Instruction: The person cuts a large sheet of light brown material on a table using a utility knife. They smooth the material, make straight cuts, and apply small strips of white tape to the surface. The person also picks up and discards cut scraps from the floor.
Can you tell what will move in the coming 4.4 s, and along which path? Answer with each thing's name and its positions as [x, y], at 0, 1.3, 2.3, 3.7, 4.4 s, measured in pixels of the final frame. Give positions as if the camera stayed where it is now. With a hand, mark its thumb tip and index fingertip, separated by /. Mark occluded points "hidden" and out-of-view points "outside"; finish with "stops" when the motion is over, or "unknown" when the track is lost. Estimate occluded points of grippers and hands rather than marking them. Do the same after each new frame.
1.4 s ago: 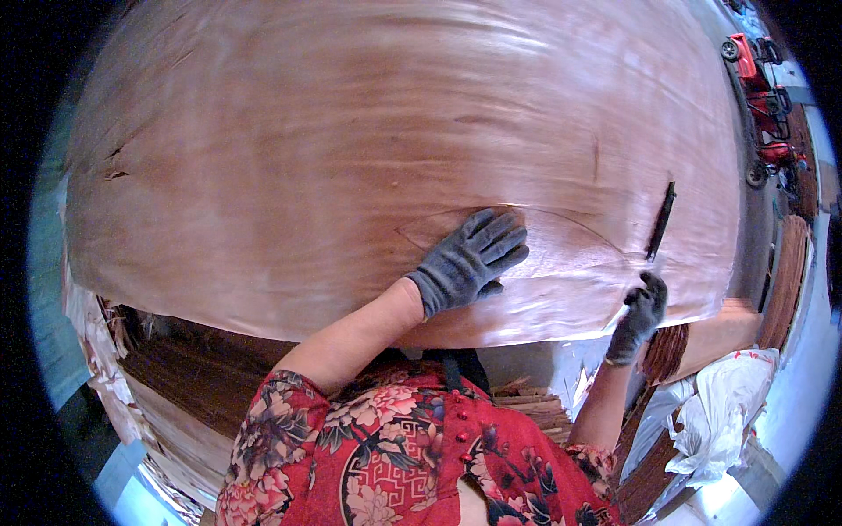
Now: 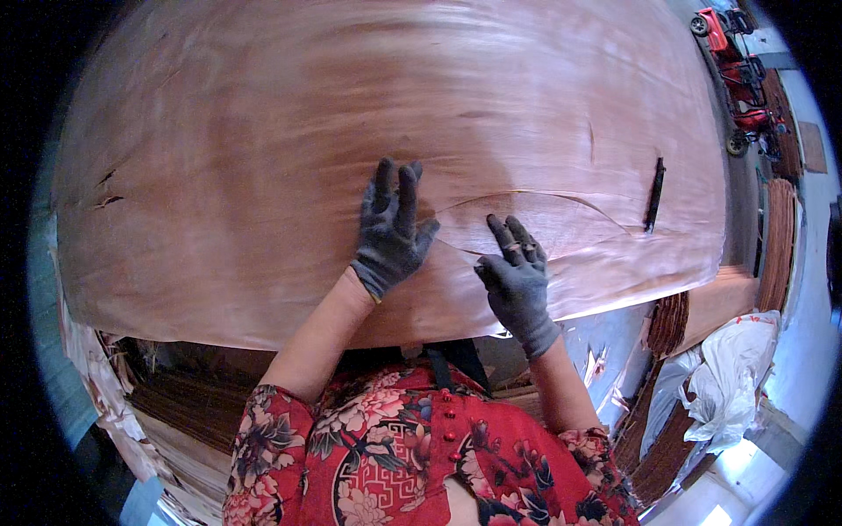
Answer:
long white tape strip: hidden [452, 260] [476, 240] [435, 251] [563, 280]
left hand: [432, 223]/[407, 165] [425, 226]/[419, 173] [426, 224]/[426, 180] [426, 227]/[435, 199] [451, 239]/[446, 169]
right hand: [484, 267]/[489, 263] [467, 268]/[474, 269] [476, 247]/[464, 252] [434, 268]/[424, 286] [570, 259]/[556, 259]

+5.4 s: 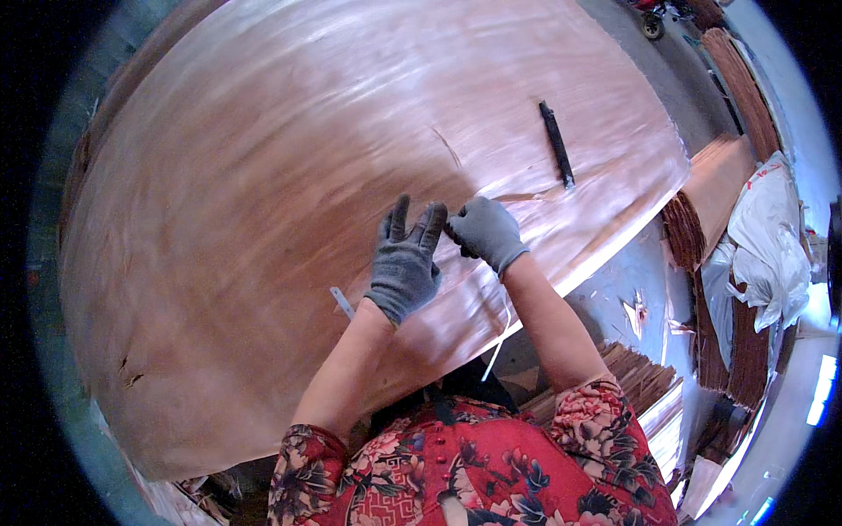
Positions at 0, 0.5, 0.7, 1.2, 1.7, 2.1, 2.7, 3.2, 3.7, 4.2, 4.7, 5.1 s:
long white tape strip: [501, 337] [467, 312] [472, 333] [541, 279] [516, 210] [509, 247] [495, 305] [493, 340] [475, 346] [456, 353] [453, 350] [385, 342]
left hand: [427, 260]/[440, 210] [438, 255]/[443, 216] [431, 261]/[442, 218] [468, 252]/[477, 201] [498, 229]/[509, 188] [544, 192]/[552, 155] [451, 305]/[441, 262] [417, 315]/[407, 277] [483, 250]/[496, 220] [419, 285]/[400, 250] [419, 337]/[382, 287] [315, 371]/[282, 337]
right hand: [449, 215]/[464, 235] [445, 233]/[440, 253] [457, 261]/[449, 273] [524, 205]/[521, 220] [526, 213]/[535, 229] [537, 242]/[532, 242] [504, 313]/[499, 310] [451, 283]/[472, 296] [473, 314]/[469, 311] [459, 363]/[457, 370] [462, 353]/[455, 348] [407, 290]/[419, 244]

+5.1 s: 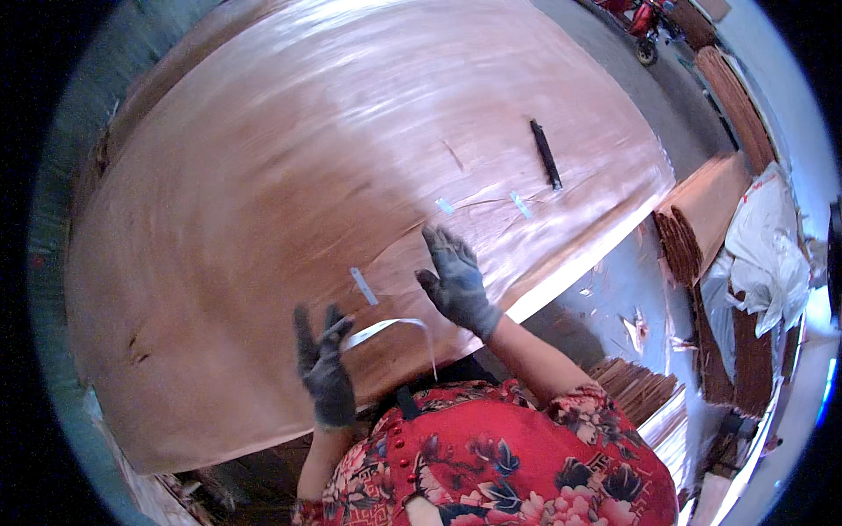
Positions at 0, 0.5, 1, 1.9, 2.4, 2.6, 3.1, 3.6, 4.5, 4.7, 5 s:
black utility knife: [545, 154] [545, 154] [534, 142] [249, 448] [207, 298] [231, 219] [283, 273] [368, 476] [326, 518] [311, 523] [285, 525]
long white tape strip: [395, 322] [355, 379] [368, 396] [256, 446] [248, 349] [267, 284] [248, 281] stops
left hand: [331, 336]/[303, 307] [303, 425]/[267, 406] [316, 444]/[276, 436] [231, 449]/[208, 420] [201, 429]/[181, 429] [212, 450]/[196, 454] [199, 425]/[171, 416] [194, 400]/[178, 384] [191, 376]/[175, 357] [203, 370]/[186, 346] [193, 406]/[180, 394]
right hand: [416, 273]/[427, 235] [450, 205]/[467, 152] [514, 142]/[528, 119] [251, 447]/[240, 427] [220, 305]/[213, 278] [243, 225]/[243, 202] [283, 271]/[295, 249] [363, 476]/[368, 470] [321, 519]/[332, 516] [306, 523]/[318, 521] outside/[287, 525]

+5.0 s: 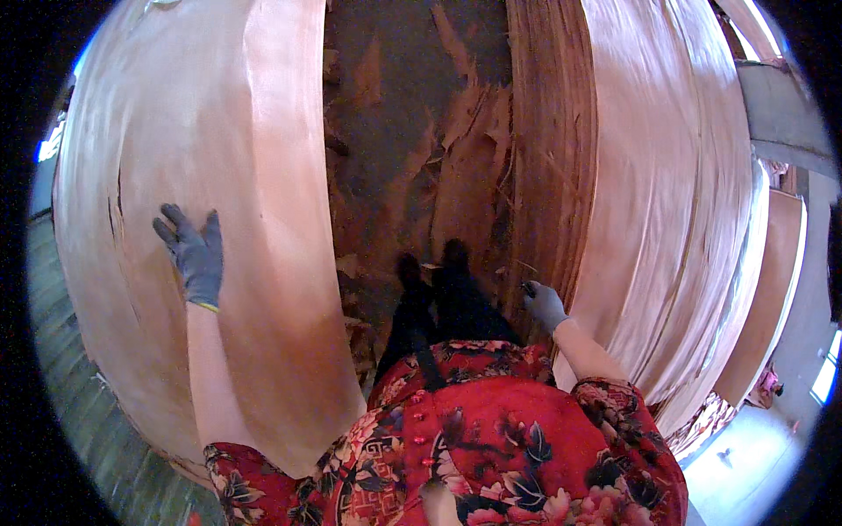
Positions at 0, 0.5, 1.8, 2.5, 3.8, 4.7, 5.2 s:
black utility knife: [528, 289] [521, 311] hidden [550, 221] [308, 38] outside [226, 193]
light brown veneer offcut: [471, 178] [471, 178] [490, 196] [447, 183] [268, 235] [268, 235] [262, 253]
right hand: [526, 293]/[527, 284] [518, 317]/[519, 306] [447, 249]/[449, 244] [543, 213]/[537, 187] [270, 45]/[292, 43] outside [207, 220]/[221, 223]

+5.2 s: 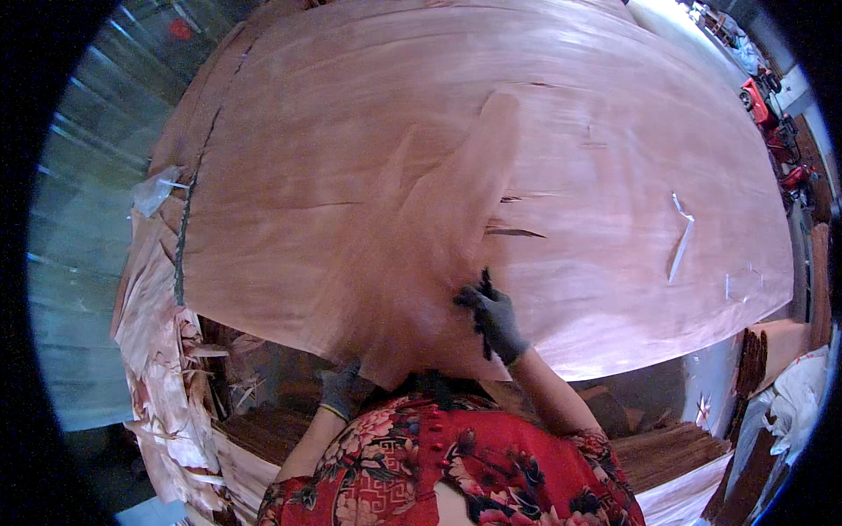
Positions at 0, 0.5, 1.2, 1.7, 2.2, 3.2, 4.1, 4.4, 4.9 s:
black utility knife: [485, 313] [475, 285] [561, 244] [560, 278] [491, 261] [445, 249] [632, 221] [610, 197] [414, 178]
light brown veneer offcut: [421, 250] [407, 252] [465, 191] [474, 220] [481, 207] [468, 220] stops
left hand: [359, 360]/[351, 346] [279, 335]/[288, 322] [341, 196]/[340, 200] [350, 214]/[341, 209] [376, 221]/[353, 189] [379, 218]/[357, 190] [385, 227]/[357, 197] [401, 217]/[373, 192] [434, 234]/[408, 210]
right hand: [470, 290]/[463, 295] [464, 247]/[461, 251] [566, 210]/[562, 213] [548, 254]/[551, 259] [479, 238]/[478, 235] [445, 251]/[443, 245] [621, 229]/[612, 229] [611, 203]/[600, 196] [403, 194]/[405, 186]

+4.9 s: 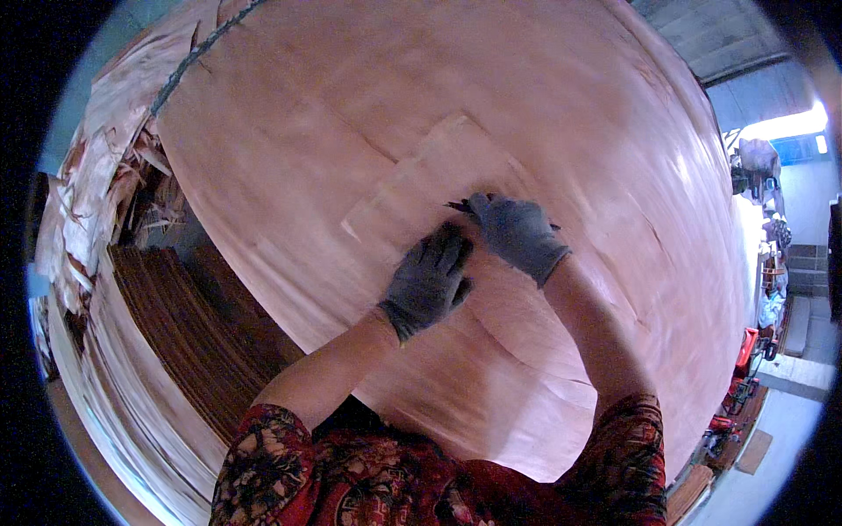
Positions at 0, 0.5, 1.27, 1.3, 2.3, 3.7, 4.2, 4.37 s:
black utility knife: [500, 216] [483, 206] [557, 284] [561, 291] [569, 413] [573, 467] [533, 306] [534, 301]
left hand: [467, 282]/[466, 239] [465, 285]/[463, 242] [450, 276]/[449, 241] [448, 276]/[448, 241] [438, 264]/[445, 230] [420, 258]/[427, 225] [446, 271]/[450, 237] [443, 260]/[444, 227]
right hand: [475, 220]/[483, 212] [459, 217]/[457, 211] [559, 291]/[559, 283] [563, 298]/[563, 290] [568, 422]/[572, 410] [570, 464]/[572, 461] [525, 320]/[532, 305] [521, 302]/[527, 288]

